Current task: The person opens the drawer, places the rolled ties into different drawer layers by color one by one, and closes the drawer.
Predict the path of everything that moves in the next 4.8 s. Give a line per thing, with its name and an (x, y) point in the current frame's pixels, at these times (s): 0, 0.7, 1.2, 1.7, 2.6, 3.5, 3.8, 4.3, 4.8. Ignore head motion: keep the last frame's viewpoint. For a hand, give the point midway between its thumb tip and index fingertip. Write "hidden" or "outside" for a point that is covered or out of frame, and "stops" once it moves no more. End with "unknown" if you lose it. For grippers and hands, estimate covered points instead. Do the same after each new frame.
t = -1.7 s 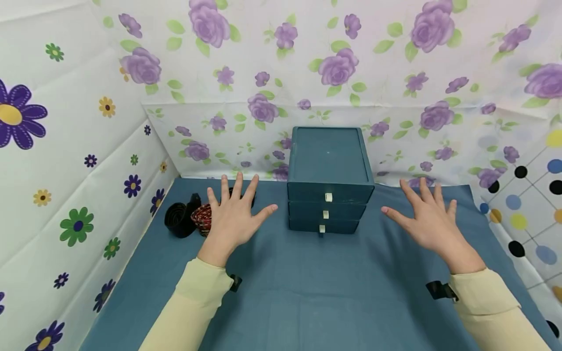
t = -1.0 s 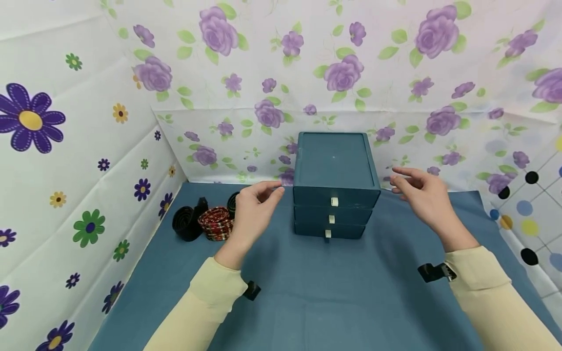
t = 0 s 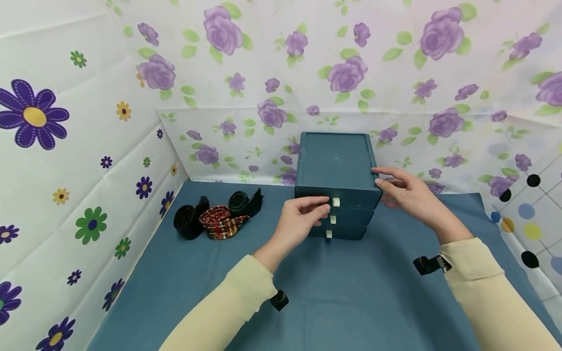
teal drawer with white pull tab: (338, 198) (339, 198) (339, 197) (339, 198) (339, 201) (340, 210) (340, 214) (341, 222) (342, 229)
left hand: (324, 203) (334, 201) (336, 200) (334, 199) (334, 204) (335, 214) (336, 218) (340, 227) (341, 234)

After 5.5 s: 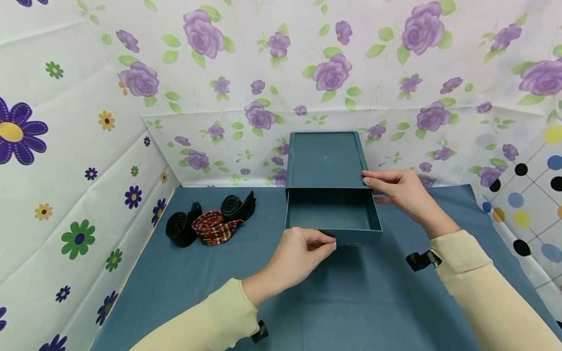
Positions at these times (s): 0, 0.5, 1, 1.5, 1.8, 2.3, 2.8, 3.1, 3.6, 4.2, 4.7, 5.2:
rolled dark green tie: (233, 207) (233, 207) (233, 207) (233, 207) (233, 207) (233, 207) (233, 205) (235, 204) (235, 203) (238, 178) (250, 166) (287, 173)
left hand: (332, 243) (332, 249) (332, 248) (306, 199) (262, 160) (237, 178) (234, 199) (234, 202) (233, 201) (237, 173) (261, 156) (299, 166)

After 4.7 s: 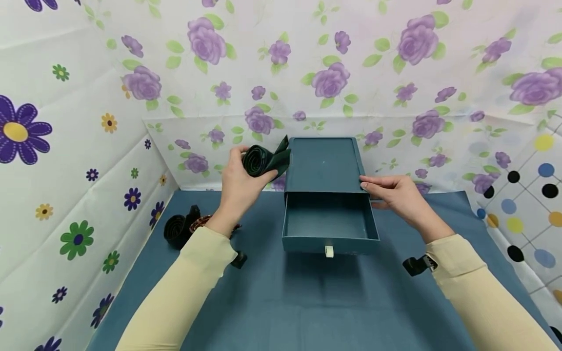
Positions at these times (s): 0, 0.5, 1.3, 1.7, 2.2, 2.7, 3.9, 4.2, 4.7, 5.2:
rolled dark green tie: (258, 161) (292, 169) (325, 194) (328, 204) (328, 209) stops
left hand: (261, 160) (298, 169) (327, 197) (330, 208) (327, 212) (326, 213) (320, 210) (321, 210) (321, 209) (312, 205)

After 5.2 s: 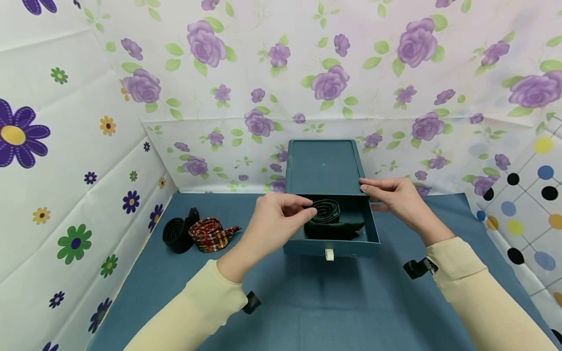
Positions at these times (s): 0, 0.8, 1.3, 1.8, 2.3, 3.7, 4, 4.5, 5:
teal drawer with white pull tab: (331, 249) (331, 249) (332, 248) (333, 247) (332, 244) (331, 233) (331, 231) stops
left hand: (312, 208) (332, 252) (331, 254) (331, 253) (331, 250) (331, 237) (330, 235) stops

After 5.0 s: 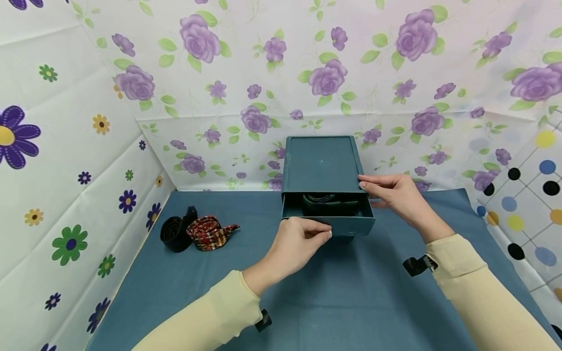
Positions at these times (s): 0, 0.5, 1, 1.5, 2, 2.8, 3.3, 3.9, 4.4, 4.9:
teal drawer with white pull tab: (329, 226) (329, 224) (328, 220) (327, 216) (326, 212) (326, 207) stops
left hand: (328, 230) (327, 228) (326, 224) (326, 220) (325, 215) (324, 211) (324, 209) stops

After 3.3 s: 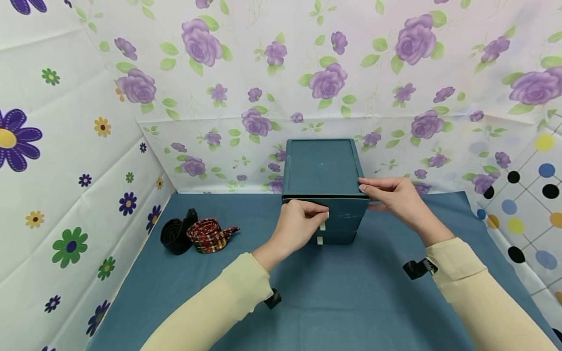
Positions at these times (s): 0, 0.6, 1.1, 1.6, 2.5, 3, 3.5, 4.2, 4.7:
left hand: (324, 211) (325, 209) (324, 208) (324, 207) (318, 224) stops

